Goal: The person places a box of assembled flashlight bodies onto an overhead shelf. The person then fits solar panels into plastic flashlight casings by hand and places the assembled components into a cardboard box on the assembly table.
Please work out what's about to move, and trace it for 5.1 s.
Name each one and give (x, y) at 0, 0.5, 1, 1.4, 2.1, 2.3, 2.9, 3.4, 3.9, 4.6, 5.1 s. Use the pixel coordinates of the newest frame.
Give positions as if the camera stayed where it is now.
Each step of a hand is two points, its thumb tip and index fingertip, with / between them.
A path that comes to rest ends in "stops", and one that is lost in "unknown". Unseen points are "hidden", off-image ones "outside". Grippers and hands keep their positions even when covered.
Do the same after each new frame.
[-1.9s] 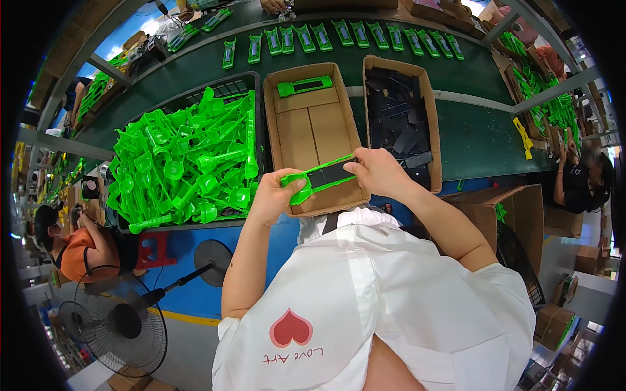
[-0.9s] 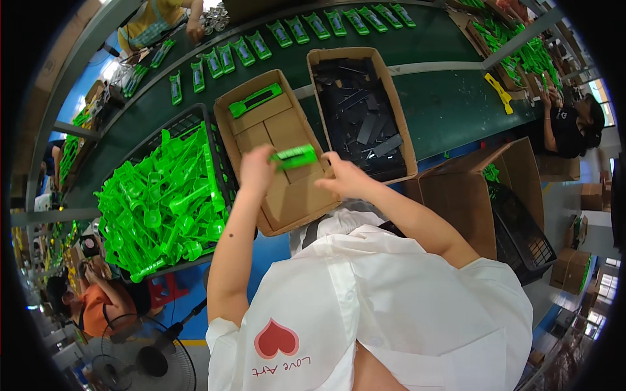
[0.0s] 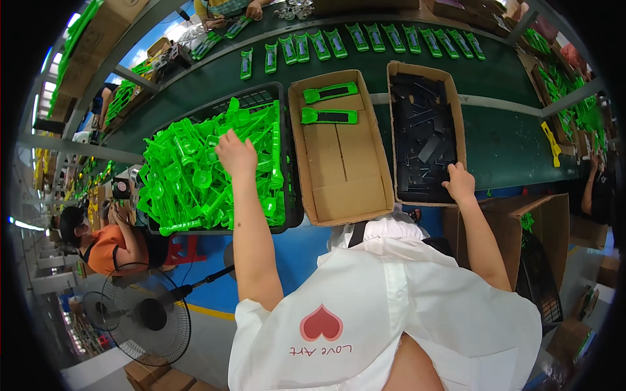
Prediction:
green flashlight casing: hidden (269, 162) (329, 185) (299, 159) (342, 156) (342, 156) (341, 190) (342, 183) (362, 192) (373, 184) (330, 106)
black solar panel: hidden (398, 155) (357, 168) (366, 163) (356, 164) (347, 171) (351, 188) (348, 181) (366, 189) (374, 184) (332, 105)
left hand: (248, 139)/(233, 131) (281, 157)/(277, 155) (290, 173)/(291, 162) (291, 186)/(299, 177) (328, 181)/(339, 175) (330, 183)/(332, 173) (324, 194)/(326, 188) (324, 189)/(327, 183) (349, 195)/(353, 190) (369, 187)/(361, 184) (327, 151)/(323, 144)
right hand: (445, 185)/(451, 173) (400, 172)/(393, 164) (368, 179)/(367, 175) (371, 165)/(372, 159) (351, 169)/(346, 168) (366, 170)/(369, 179) (373, 182)/(377, 188) (372, 170)/(391, 157) (387, 182)/(398, 178) (375, 188)/(381, 162) (417, 198)/(419, 192)

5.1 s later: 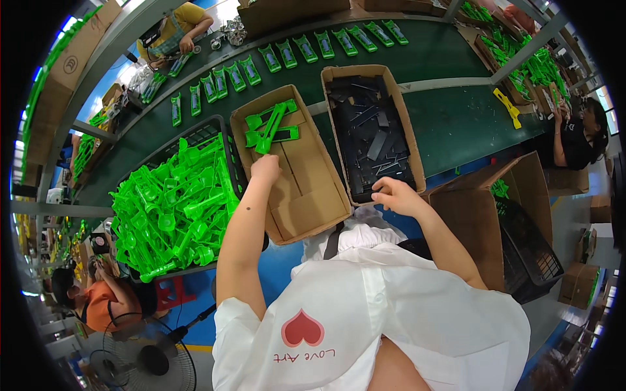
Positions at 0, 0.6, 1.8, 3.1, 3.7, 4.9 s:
green flashlight casing: (271, 127) (269, 113) stops
black solar panel: (272, 125) (271, 112) stops
red stool with grey seat: hidden hidden (323, 338) (313, 317) (286, 311) hidden
left hand: (278, 171)/(274, 164) (315, 179)/(305, 171) (345, 321)/(340, 328) (316, 324)/(309, 327) (260, 293)/(260, 293) (253, 258)/(252, 252)
right hand: (374, 197)/(375, 190) (375, 139)/(376, 124) (379, 122)/(383, 110) (434, 202)/(438, 194) (359, 124)/(364, 109) unknown

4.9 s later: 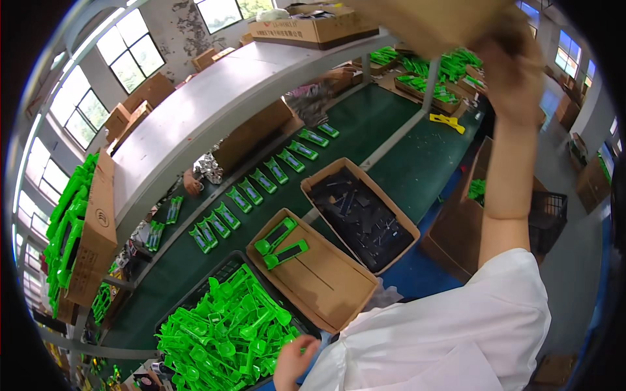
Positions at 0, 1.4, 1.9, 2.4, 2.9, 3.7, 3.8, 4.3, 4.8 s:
empty cardboard box: (440, 22) (436, 164) (431, 169) stops
grey cloth: hidden (355, 116) (159, 201) hidden hidden hidden hidden (303, 26) (290, 39)
cardboard box of green flashlight bodies: (86, 223) (86, 223) (86, 223) (93, 232) (112, 191) (260, 59) (260, 57) (276, 54) (276, 54)
cardboard box of green flashlight bodies: (59, 283) (59, 283) (59, 283) (64, 286) (71, 267) (171, 117) stops
left hand: (317, 345)/(314, 342) (361, 130)/(361, 122) (74, 304)/(85, 307) (61, 281)/(67, 276) (68, 271)/(75, 262) (173, 116)/(173, 122) (174, 115)/(175, 122) (225, 146)/(201, 157) (268, 135)/(251, 104)
right hand: (493, 44)/(486, 22) (418, 161)/(412, 132) (160, 209)/(158, 198) (119, 245)/(100, 217) (141, 194)/(139, 163) (302, 66)/(307, 48) (303, 67)/(306, 49) (309, 4)/(307, 2) (288, 24)/(281, 21)

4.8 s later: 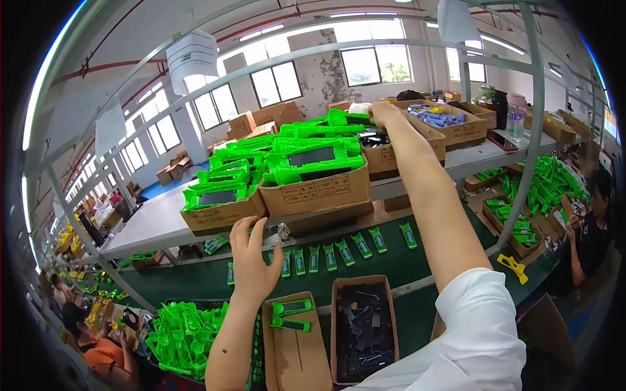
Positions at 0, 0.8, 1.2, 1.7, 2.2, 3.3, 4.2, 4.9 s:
grey cloth: (375, 137) (258, 140) (349, 122) (349, 129) (382, 117) (385, 126) hidden hidden
green flashlight casing with solar panel: (350, 118) (215, 131) hidden hidden hidden hidden hidden hidden
cardboard box of black solar panels: (364, 330) (364, 330) (364, 330) (364, 330) (364, 330) (364, 330) (373, 329) (385, 333)
left hand: (274, 247)/(264, 220) (241, 222)/(215, 196) (223, 212)/(199, 191) (216, 230)/(193, 210) (226, 278)/(211, 261) (253, 347)/(246, 337) (284, 384)/(268, 369) (276, 363)/(270, 354)
right hand: (373, 122)/(368, 116) (240, 144)/(248, 127) (329, 124)/(324, 116) (329, 126)/(323, 117) (358, 99)/(371, 97) (374, 114)/(382, 114) (409, 349)/(418, 343) (426, 361)/(433, 359)

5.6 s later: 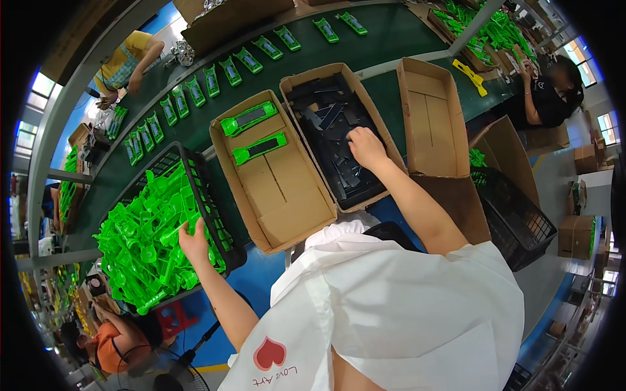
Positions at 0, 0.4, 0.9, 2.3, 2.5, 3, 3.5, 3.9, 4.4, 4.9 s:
green flashlight casing: hidden (203, 216) (276, 172) (282, 223) (283, 223) (300, 208) (265, 153) (248, 138) stops
black solar panel: hidden (339, 128) (298, 179) (288, 218) (289, 218) (298, 209) (267, 153) (250, 138) stops
green flashlight casing: hidden hidden hidden hidden hidden hidden hidden hidden (189, 225) (174, 227)
black solar panel: hidden hidden hidden hidden hidden hidden hidden hidden (354, 153) (306, 179)
left hand: (197, 219)/(185, 224) (210, 241)/(213, 232) (272, 200)/(284, 191) (269, 230)/(273, 225) (271, 230)/(274, 224) (292, 219)/(286, 220) (266, 173)/(261, 158) (251, 175)/(247, 165) (178, 241)/(175, 229) (182, 248)/(180, 235)
right hand: (351, 145)/(351, 138) (339, 139)/(341, 135) (299, 186)/(299, 189) (299, 209)/(306, 210) (300, 207)/(313, 197) (306, 203)/(320, 192) (337, 164)/(336, 155) (363, 156)/(365, 143) (360, 158)/(362, 154) (321, 177)/(327, 179)

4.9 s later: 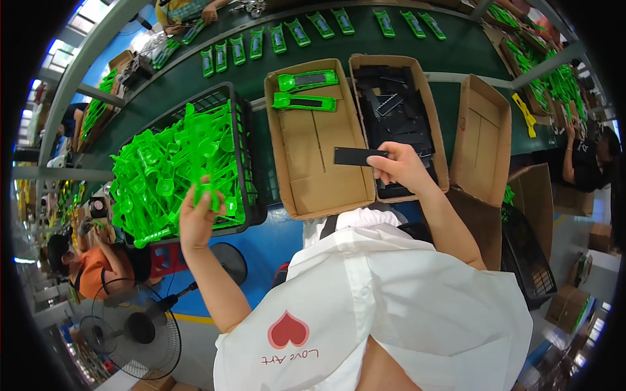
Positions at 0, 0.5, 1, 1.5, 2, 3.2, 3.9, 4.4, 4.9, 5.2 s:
green flashlight casing: (203, 166) (319, 175) (318, 178) (321, 167) (323, 173) (340, 159) (308, 106) stops
black solar panel: (360, 156) (331, 173) (329, 175) (331, 162) (330, 168) (341, 161) (313, 107) stops
green flashlight casing: hidden hidden hidden hidden hidden hidden hidden (194, 147) (314, 139) (309, 139)
black solar panel: hidden hidden hidden hidden hidden hidden hidden (388, 126) (335, 145) (328, 148)
left hand: (206, 190)/(207, 176) (301, 181)/(305, 178) (306, 183)/(309, 181) (313, 181)/(318, 176) (311, 184)/(316, 179) (323, 162)/(316, 155) (245, 122)/(239, 117) (197, 174)/(194, 169) (301, 167)/(313, 157) (301, 165)/(310, 158)
right hand: (372, 160)/(377, 164) (349, 170)/(353, 177) (345, 171)/(351, 173) (330, 172)/(342, 140) (335, 172)/(341, 147) (350, 180)/(357, 169) (402, 136)/(401, 123) (384, 120)/(380, 119) (337, 147)/(324, 144) (349, 138)/(337, 143)

